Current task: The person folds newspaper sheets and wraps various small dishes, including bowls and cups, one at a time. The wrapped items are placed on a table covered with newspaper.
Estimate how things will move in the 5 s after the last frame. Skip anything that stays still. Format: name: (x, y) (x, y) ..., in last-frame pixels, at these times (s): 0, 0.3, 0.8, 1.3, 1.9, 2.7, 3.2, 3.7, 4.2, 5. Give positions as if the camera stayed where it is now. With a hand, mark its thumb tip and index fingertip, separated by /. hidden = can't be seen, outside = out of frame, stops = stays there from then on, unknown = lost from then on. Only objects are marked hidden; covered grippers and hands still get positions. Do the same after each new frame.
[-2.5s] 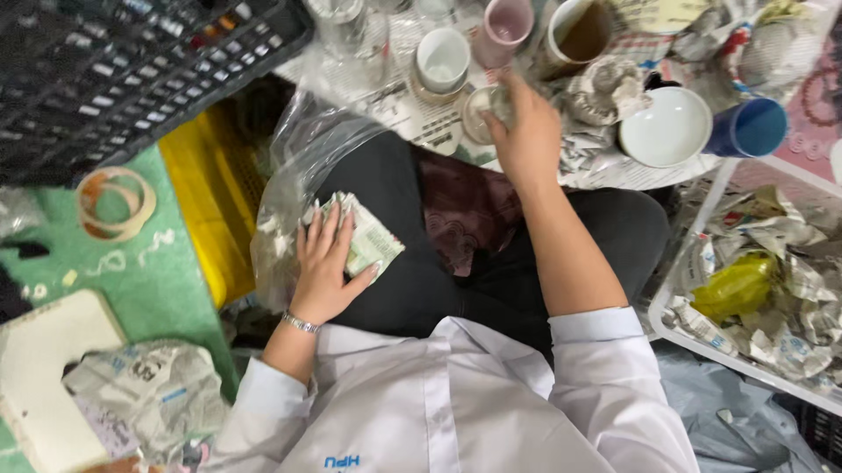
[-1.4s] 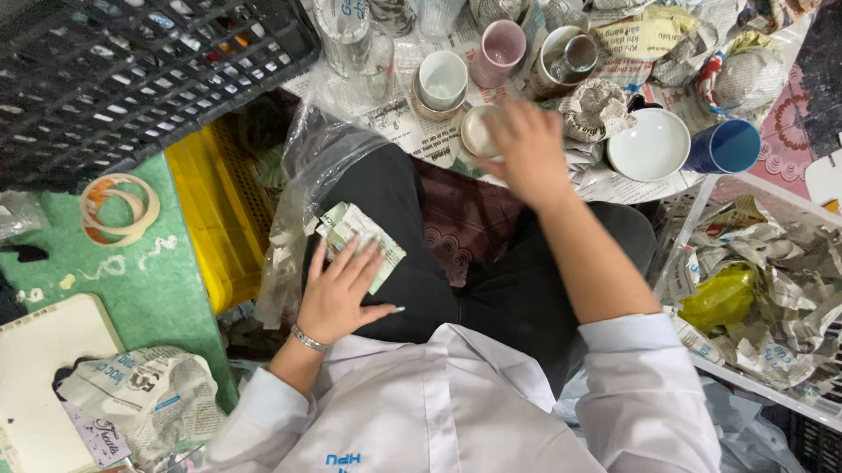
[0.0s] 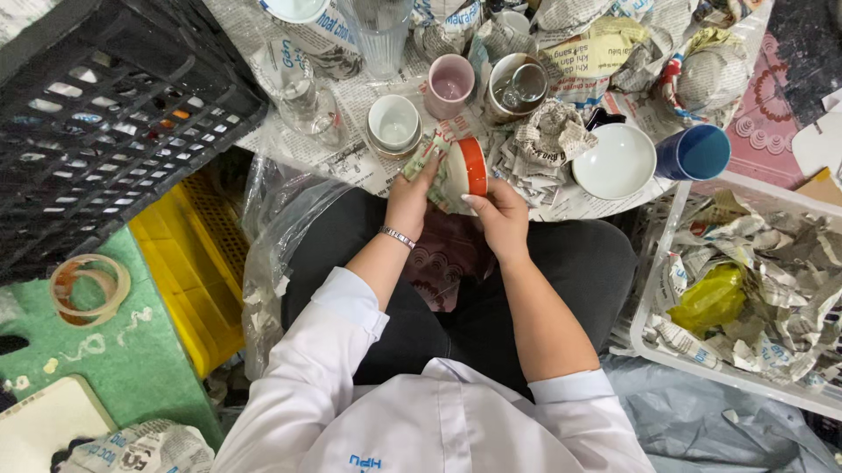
folded green-printed newspaper: (428, 164) (449, 204) (446, 205) (434, 185) (426, 209) (441, 187) (451, 194) hidden hidden hidden
small orange and cream bowl: (466, 171) (507, 155) (474, 169) (465, 174) (446, 182) (456, 157) stops
newspaper sheet with blue lettering: (712, 76) (712, 76) (712, 76) (712, 76) (712, 76) (712, 76) (712, 76) (715, 81) (718, 85) (670, 186)
left hand: (435, 155)/(440, 150) (437, 174)/(443, 169) (446, 179)/(461, 169) (431, 168)/(440, 165) (423, 166)/(436, 162) (446, 191)/(429, 147) (477, 248)/(481, 235) (482, 286)/(490, 254) (486, 307)/(502, 272) (486, 258)/(493, 243)
right hand: (465, 194)/(469, 182) (496, 182)/(503, 172) (461, 202)/(469, 189) (459, 212)/(463, 198) (441, 221)/(451, 188) (456, 197)/(461, 175) (557, 208)/(575, 184) (671, 102)/(747, 63) (680, 101)/(747, 58) (730, 216)/(694, 168)

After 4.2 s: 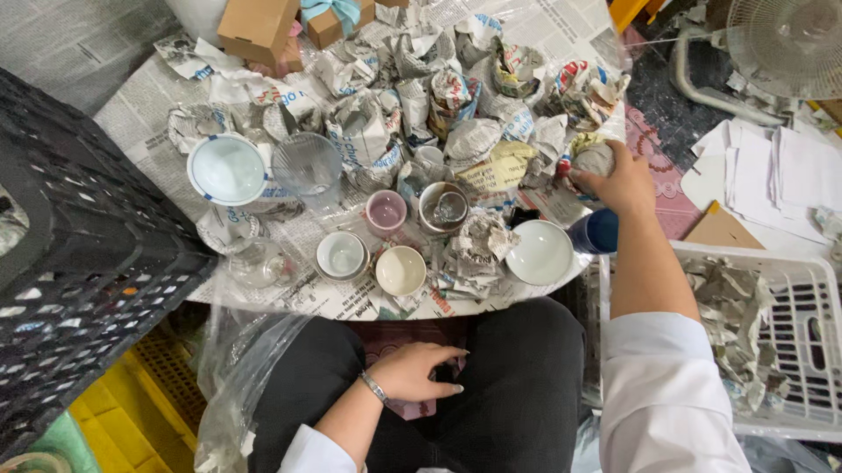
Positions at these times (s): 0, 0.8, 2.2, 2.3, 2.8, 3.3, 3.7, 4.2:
newspaper sheet with blue lettering: (593, 163) (578, 251) (416, 314) (417, 314) (418, 312) (420, 309) (406, 315) (405, 311)
left hand: (457, 392)/(465, 352) (444, 346)/(448, 329) (417, 320)/(399, 307) (410, 318)/(401, 309) (411, 317)/(392, 311) (393, 309)/(386, 311) (357, 301)/(362, 303) (350, 295)/(360, 287)
right hand: (572, 176)/(609, 138) (634, 267)/(596, 230) (435, 319)/(437, 286) (432, 323)/(435, 289) (435, 313)/(441, 282) (444, 308)/(441, 281) (444, 308)/(439, 286) (453, 304)/(444, 283)

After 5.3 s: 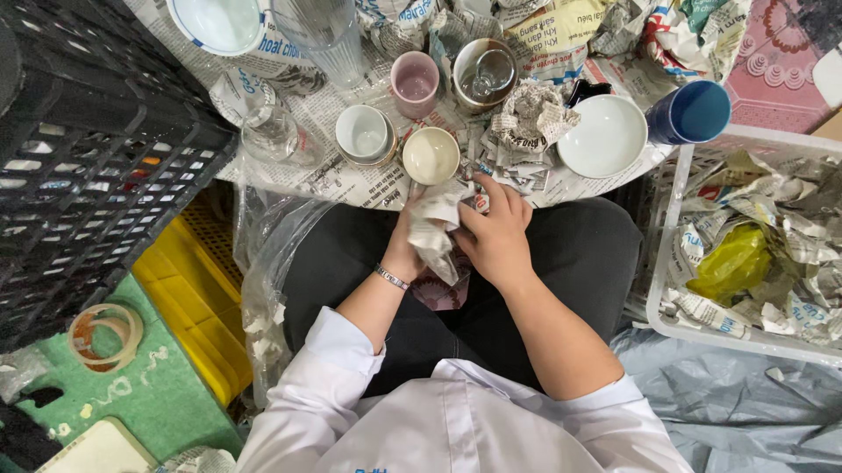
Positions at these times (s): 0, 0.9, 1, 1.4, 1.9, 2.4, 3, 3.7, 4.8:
newspaper sheet with blue lettering: (439, 226) (424, 210) (421, 210) (420, 219) (431, 223) (446, 241) (460, 231) (476, 259) (386, 273)
tan cup with white interior: hidden hidden hidden hidden hidden (427, 212) (520, 225) (733, 16) (626, 65)
left hand: (416, 190)/(444, 193) (387, 194)/(442, 193) (390, 191)/(432, 186) (398, 193)/(421, 184) (381, 192)/(418, 181) (416, 201)/(431, 189) (413, 199)/(436, 194) (434, 221)/(454, 214) (310, 252)/(327, 238)
right hand: (461, 236)/(457, 205) (514, 198)/(516, 199) (501, 210)/(503, 212) (458, 239)/(468, 210) (509, 223)/(504, 251) (469, 226)/(479, 216) (527, 223)/(525, 214) (733, 24)/(727, 53) (401, 218)/(411, 236)

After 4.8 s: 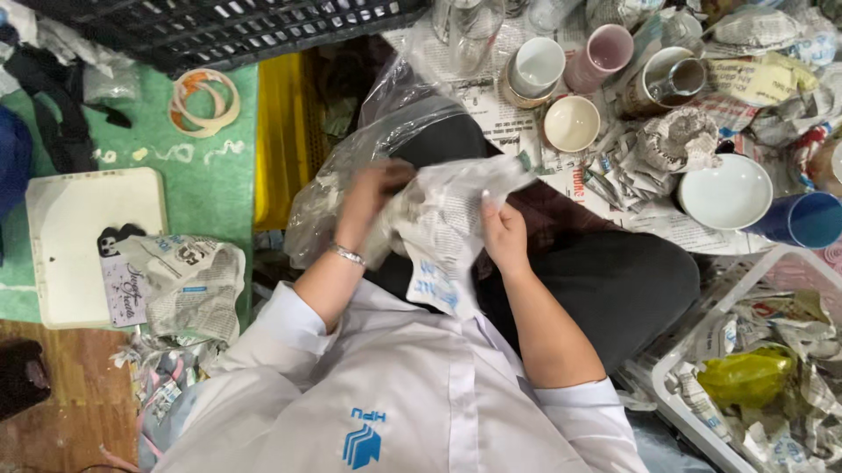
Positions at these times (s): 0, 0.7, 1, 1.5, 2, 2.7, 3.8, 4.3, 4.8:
newspaper sheet with blue lettering: (441, 230) (434, 224) (423, 225) (428, 228) (431, 216) (430, 214) (435, 227) (423, 224) (435, 205)
left hand: (398, 170)/(415, 169) (420, 259)/(447, 210) (421, 283)/(433, 214) (428, 267)/(435, 200) (419, 191)/(417, 157) (387, 216)/(396, 189) (385, 237)/(375, 220) (354, 252)/(373, 248) (365, 217)/(363, 223)
right hand: (481, 194)/(476, 215) (470, 196)/(466, 204) (473, 206)/(494, 186) (448, 217)/(445, 180) (441, 213)/(468, 158) (477, 250)/(446, 219) (473, 266)/(463, 236) (487, 263)/(469, 240) (490, 238)/(488, 235)

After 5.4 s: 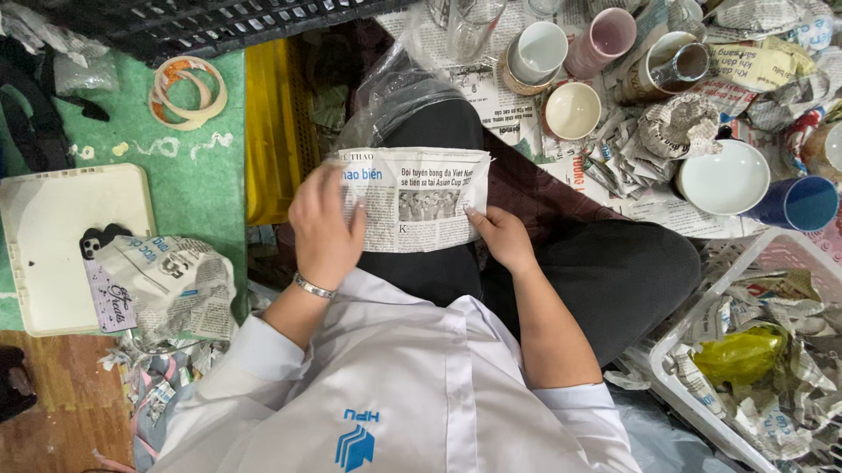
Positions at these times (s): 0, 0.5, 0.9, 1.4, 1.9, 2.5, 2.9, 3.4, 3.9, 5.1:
newspaper sheet with blue lettering: (410, 200) (421, 200) (450, 181) (434, 172) (408, 191) (404, 187) (415, 196) (402, 213) (406, 202) (424, 209)
left hand: (364, 207)/(343, 171) (423, 216)/(405, 164) (434, 237)/(438, 199) (438, 222)/(441, 188) (435, 233)/(430, 187) (418, 211)/(422, 180) (416, 198)/(422, 157) (381, 258)/(389, 230) (378, 211)/(378, 222) (427, 236)/(437, 195)
right hand: (469, 211)/(469, 220) (469, 204)/(476, 202) (521, 180)/(510, 183) (468, 201)/(471, 185) (441, 241)/(415, 217) (407, 270)/(405, 242) (461, 220)/(430, 203) (443, 247)/(429, 229) (440, 202)/(441, 199) (450, 202)/(457, 207)

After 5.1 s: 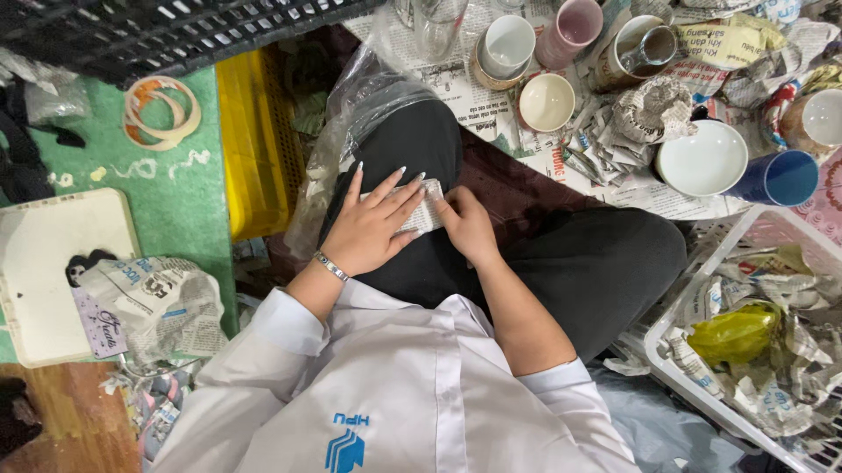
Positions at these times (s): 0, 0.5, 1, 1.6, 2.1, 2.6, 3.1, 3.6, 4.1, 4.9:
small orange and cream bowl: (546, 102) (546, 102) (542, 114) (572, 125) (563, 128) (545, 120) (568, 122) (568, 122) hidden hidden
newspaper sheet with blue lettering: (410, 209) (406, 224) (451, 137) (506, 103) (504, 131) hidden hidden hidden hidden hidden
small newspaper-wrapped dish: outside outside outside outside outside outside outside (712, 31) (754, 13) (613, 122)
left hand: (414, 236)/(421, 194) (401, 238)/(358, 166) (431, 179)/(443, 193) (490, 134)/(504, 150) (506, 154)/(498, 175) (487, 221)/(468, 225) (492, 288)/(497, 252) (609, 112)/(619, 109) (616, 136)/(633, 128) (576, 99)/(573, 117)
right hand: (437, 201)/(444, 205) (445, 213)/(446, 211) (519, 163)/(534, 131) (545, 154)/(556, 147) (534, 165)/(541, 150) (509, 177)/(522, 138) (639, 186)/(674, 157) (675, 68)/(730, 15) (712, 34)/outside (628, 151)/(631, 131)

